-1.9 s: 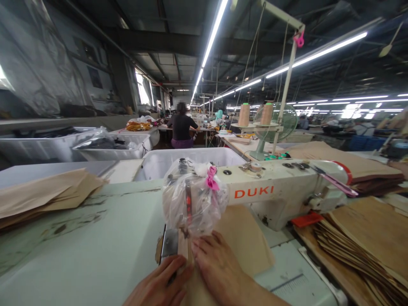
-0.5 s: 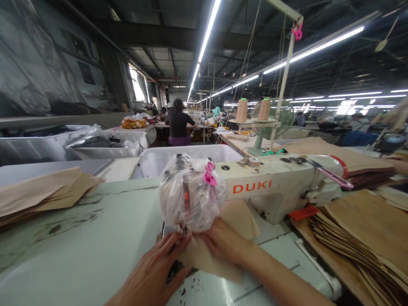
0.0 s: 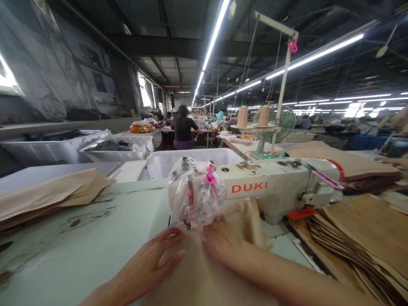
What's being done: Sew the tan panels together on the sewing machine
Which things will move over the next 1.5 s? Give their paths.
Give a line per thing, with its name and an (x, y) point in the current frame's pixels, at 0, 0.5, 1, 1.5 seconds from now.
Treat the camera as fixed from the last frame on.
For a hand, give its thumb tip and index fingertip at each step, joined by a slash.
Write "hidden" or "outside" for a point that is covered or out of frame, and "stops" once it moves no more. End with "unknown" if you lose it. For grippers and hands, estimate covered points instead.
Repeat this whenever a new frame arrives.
tan fabric panel with folded edge: (207, 272) (224, 253) (225, 246) (225, 247)
left hand: (179, 255)/(185, 238) (183, 271)/(191, 239) (182, 262)/(192, 233) (182, 263)/(192, 234)
right hand: (202, 236)/(199, 225) (193, 248)/(191, 227) (193, 246)/(192, 222) (193, 244)/(191, 220)

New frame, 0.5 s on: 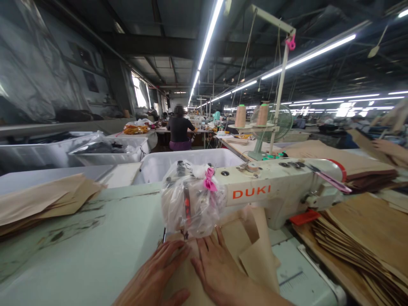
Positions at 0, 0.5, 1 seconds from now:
tan fabric panel with folded edge: (226, 263) (228, 255) (228, 256)
left hand: (181, 286)/(191, 249) (181, 275)/(191, 242) (180, 276)/(191, 243)

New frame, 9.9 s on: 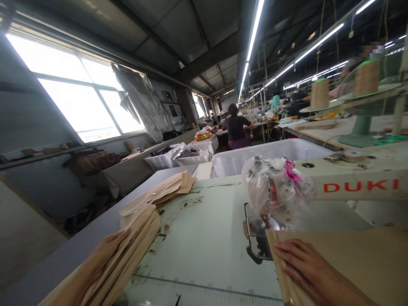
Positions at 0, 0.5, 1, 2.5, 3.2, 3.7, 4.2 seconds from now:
tan fabric panel with folded edge: (344, 265) (381, 289) (348, 259) (348, 259) (386, 282) (390, 292) outside
tan fabric panel: (115, 259) (115, 259) (100, 261) hidden (246, 245) (241, 244) (251, 246)
right hand: (282, 268)/(271, 251) (280, 257)/(269, 241) (228, 253)/(223, 256) (248, 260)/(250, 256) (289, 274)/(272, 240) (296, 293)/(275, 250) (301, 287)/(278, 254)

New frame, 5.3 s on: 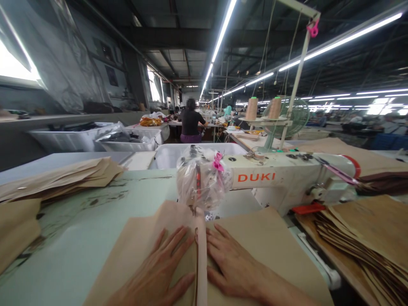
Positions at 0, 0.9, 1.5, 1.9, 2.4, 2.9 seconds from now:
tan fabric panel with folded edge: (261, 259) (249, 233) (252, 235) (252, 252) (256, 258) (254, 253)
tan fabric panel: (150, 259) (158, 226) (158, 231) (156, 254) outside (144, 303)
left hand: (191, 274)/(197, 235) (194, 255)/(196, 222) (197, 252)/(200, 219) unknown
right hand: (208, 273)/(192, 244) (206, 233)/(195, 218) (204, 231)/(195, 217) outside outside outside

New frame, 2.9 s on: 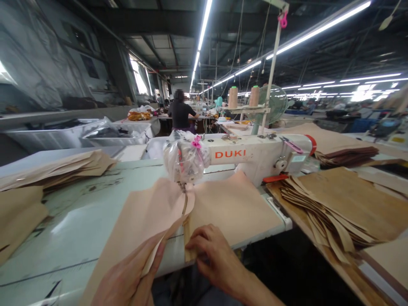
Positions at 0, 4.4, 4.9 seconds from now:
tan fabric panel with folded edge: (229, 212) (222, 190) (222, 184)
tan fabric panel: (142, 234) hidden (153, 190)
right hand: (199, 262)/(186, 250) (195, 192)/(190, 189) (194, 191)/(189, 188)

